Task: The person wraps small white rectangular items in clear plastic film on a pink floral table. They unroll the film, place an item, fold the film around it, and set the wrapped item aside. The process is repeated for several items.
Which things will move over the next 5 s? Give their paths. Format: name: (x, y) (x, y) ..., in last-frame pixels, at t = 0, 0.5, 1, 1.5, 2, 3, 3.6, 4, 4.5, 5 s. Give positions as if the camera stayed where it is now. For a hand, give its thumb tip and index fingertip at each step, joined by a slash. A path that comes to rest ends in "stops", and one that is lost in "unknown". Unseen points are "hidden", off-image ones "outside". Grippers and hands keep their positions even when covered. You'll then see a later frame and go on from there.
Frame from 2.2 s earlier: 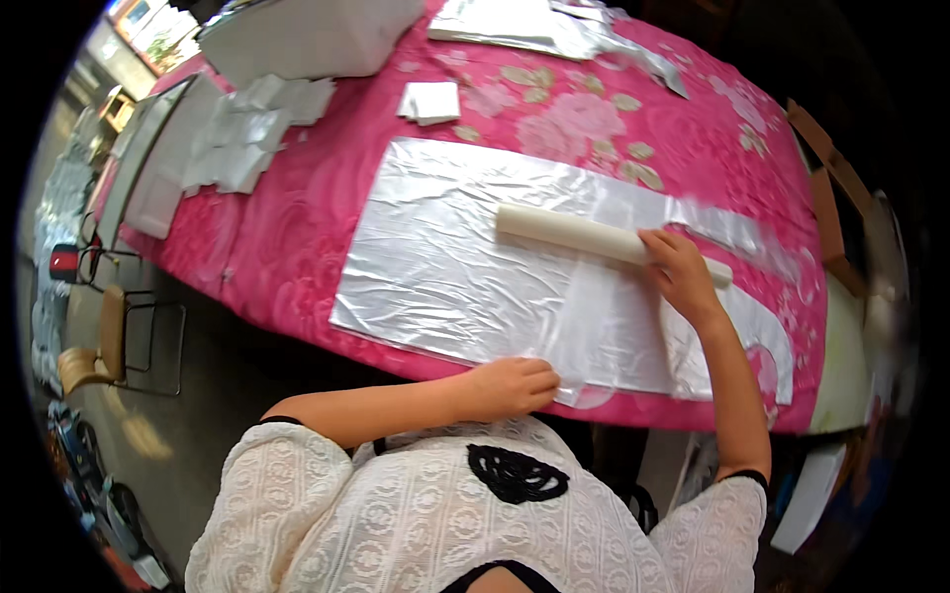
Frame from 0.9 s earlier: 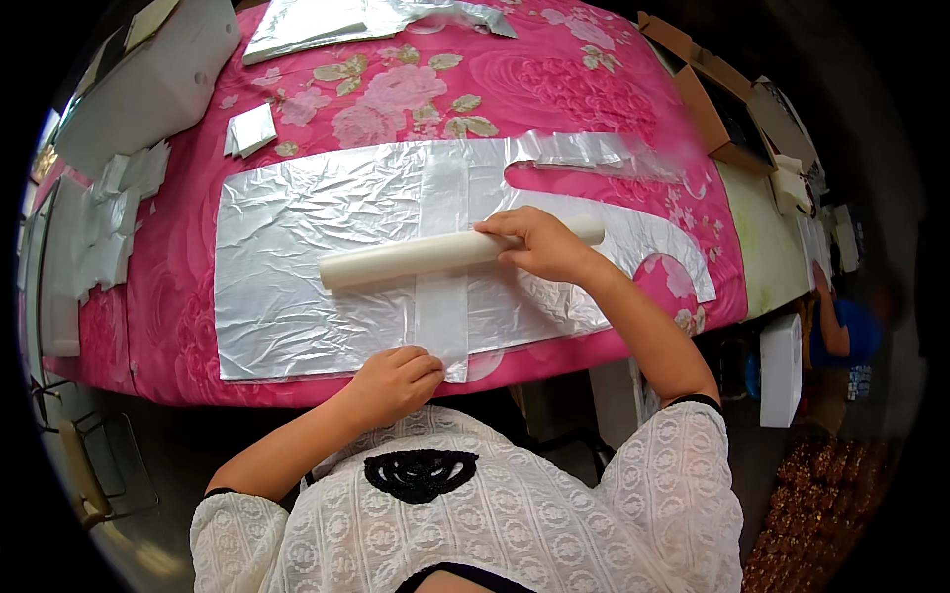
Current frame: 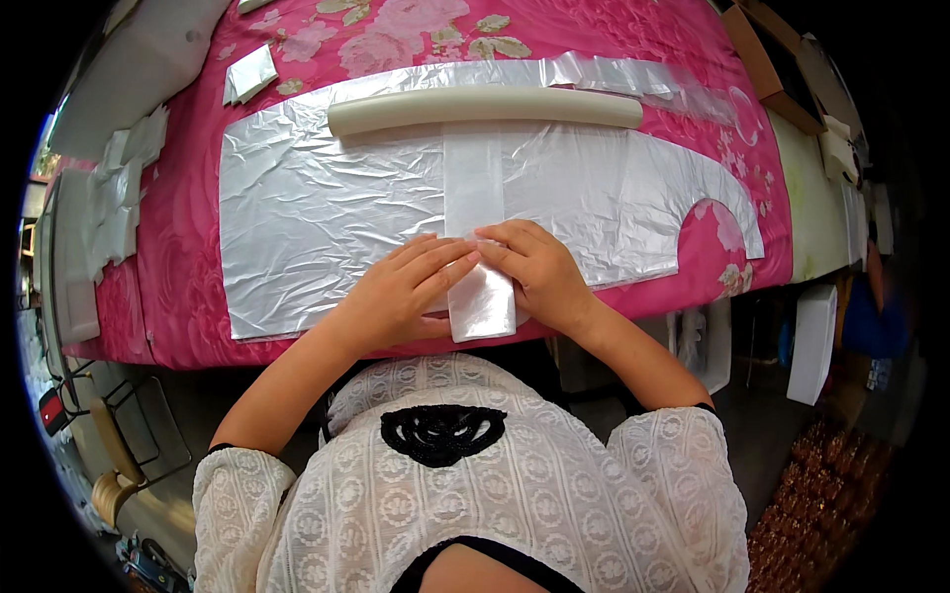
folded white plastic strip: (477, 230) (479, 201) (475, 179) (475, 176) (480, 188) (474, 227) (475, 240) (475, 222) (470, 206) (465, 198)
left hand: (450, 320)/(479, 257) (448, 238)/(451, 200) (499, 267)/(474, 192) (475, 244)/(471, 180) (453, 250)/(475, 210) (453, 291)/(461, 281) (442, 289)/(469, 269) (445, 278)/(461, 241) (449, 219)/(423, 160) (496, 258)/(465, 163)
right hand: (498, 268)/(478, 244) (505, 219)/(500, 223) (494, 199)/(504, 216) (502, 222)/(493, 181) (514, 214)/(485, 200) (512, 284)/(503, 274) (508, 285)/(493, 272) (509, 258)/(502, 244) (495, 209)/(506, 232) (485, 205)/(493, 230)

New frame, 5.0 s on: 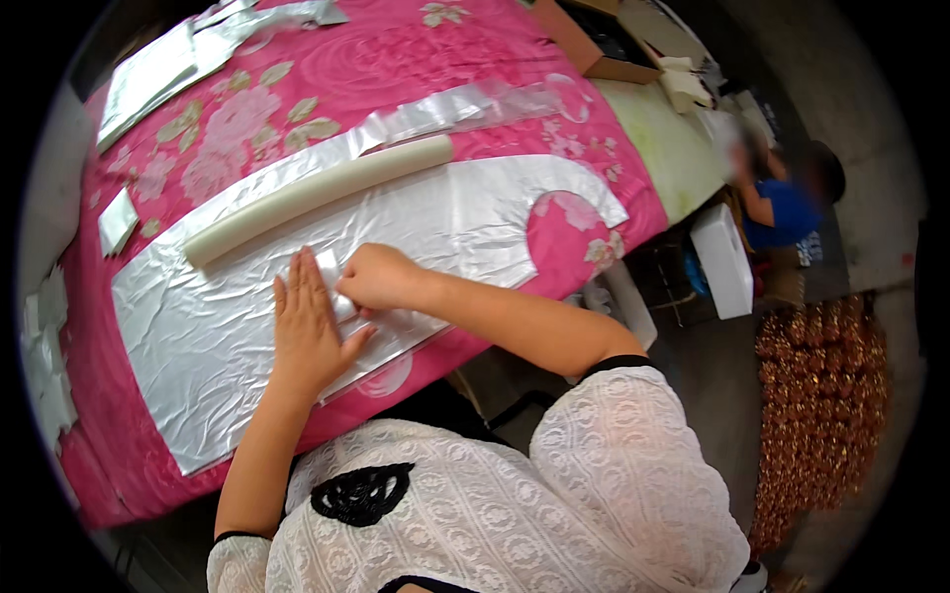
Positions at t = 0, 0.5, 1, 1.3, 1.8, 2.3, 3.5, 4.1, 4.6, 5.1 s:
cream cylindrical roller: (315, 193) (315, 193) (315, 193) (315, 193) (315, 193) (315, 193) (315, 193) (348, 220) (347, 263) (322, 260)
folded white plastic strip: (322, 286) (326, 295) (238, 264) (191, 247) (130, 221) (142, 213) hidden hidden hidden hidden
small stack of folded white plastic packets: (117, 222) (117, 222) (117, 222) (117, 222) (117, 222) (135, 213) (98, 226) (91, 239) (86, 251) (86, 251)
thin silvery plastic apron sheet: (327, 279) (327, 279) (327, 279) (327, 279) (327, 279) (327, 279) (327, 279) (327, 279) (319, 284) (304, 292)
left hand: (369, 330)/(310, 256) (352, 325)/(294, 256) (269, 472)/(283, 469) (276, 487)/(277, 477) (113, 303)/(104, 299) (138, 206)/(134, 211) (105, 235)/(97, 225) unknown
right hand: (342, 286)/(357, 305) (359, 296)/(361, 280) (248, 418)/(220, 361) (251, 496)/(212, 462) (137, 226)/(142, 218) (141, 224)/(156, 196) (178, 203)/(169, 176) (378, 245)/(376, 204) (347, 292)/(355, 247) (326, 180)/(333, 151)

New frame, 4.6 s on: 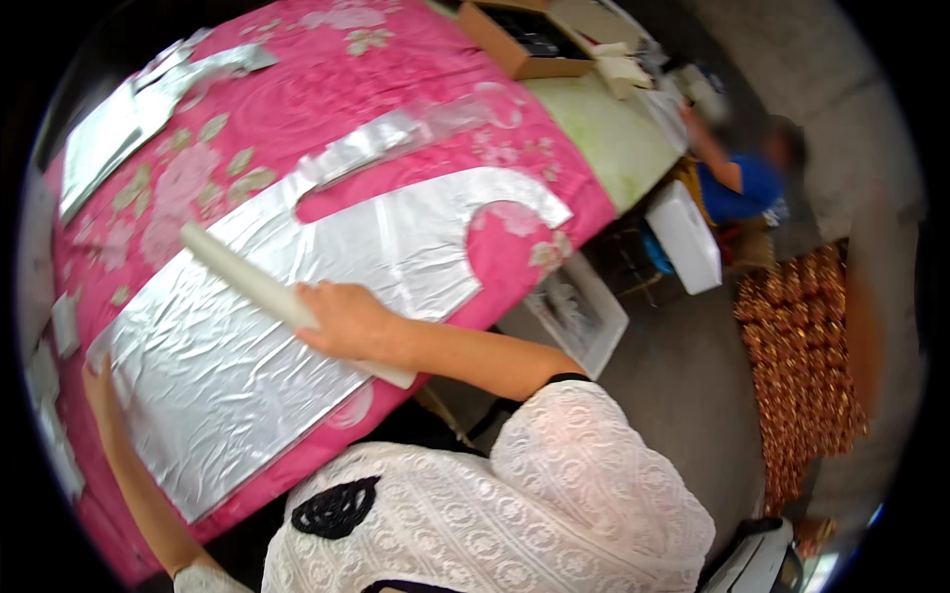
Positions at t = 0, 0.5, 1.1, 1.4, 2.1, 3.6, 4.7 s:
cream cylindrical roller: (294, 308) (271, 310) (271, 310) (271, 310) (268, 329) (354, 320) (341, 327)
thin silvery plastic apron sheet: (282, 326) (266, 337) (270, 336) (268, 333) (269, 326) (284, 323) (287, 314)
left hand: (101, 355)/(91, 356) (103, 363)/(104, 370) (99, 378)/(101, 383) (98, 382)/(100, 387) (175, 368)/(139, 345) (367, 342)/(347, 282) (198, 411)/(203, 415)
right hand: (302, 333)/(304, 290) (268, 229)/(270, 201) (342, 193)/(329, 179) (435, 133)/(425, 118) (299, 380)/(270, 303) (525, 193)/(525, 184) (415, 387)/(432, 362)

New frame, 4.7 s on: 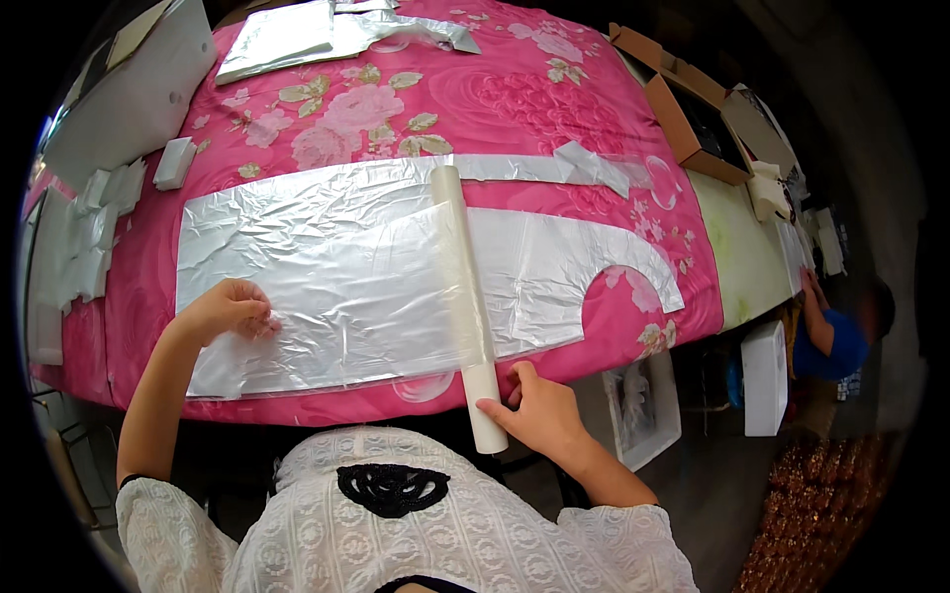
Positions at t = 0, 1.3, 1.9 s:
left hand: (265, 309)/(268, 316) (434, 314)/(429, 258) (436, 317)/(430, 259)
right hand: (487, 398)/(513, 384) (430, 223)/(452, 246) (560, 142)/(546, 137)

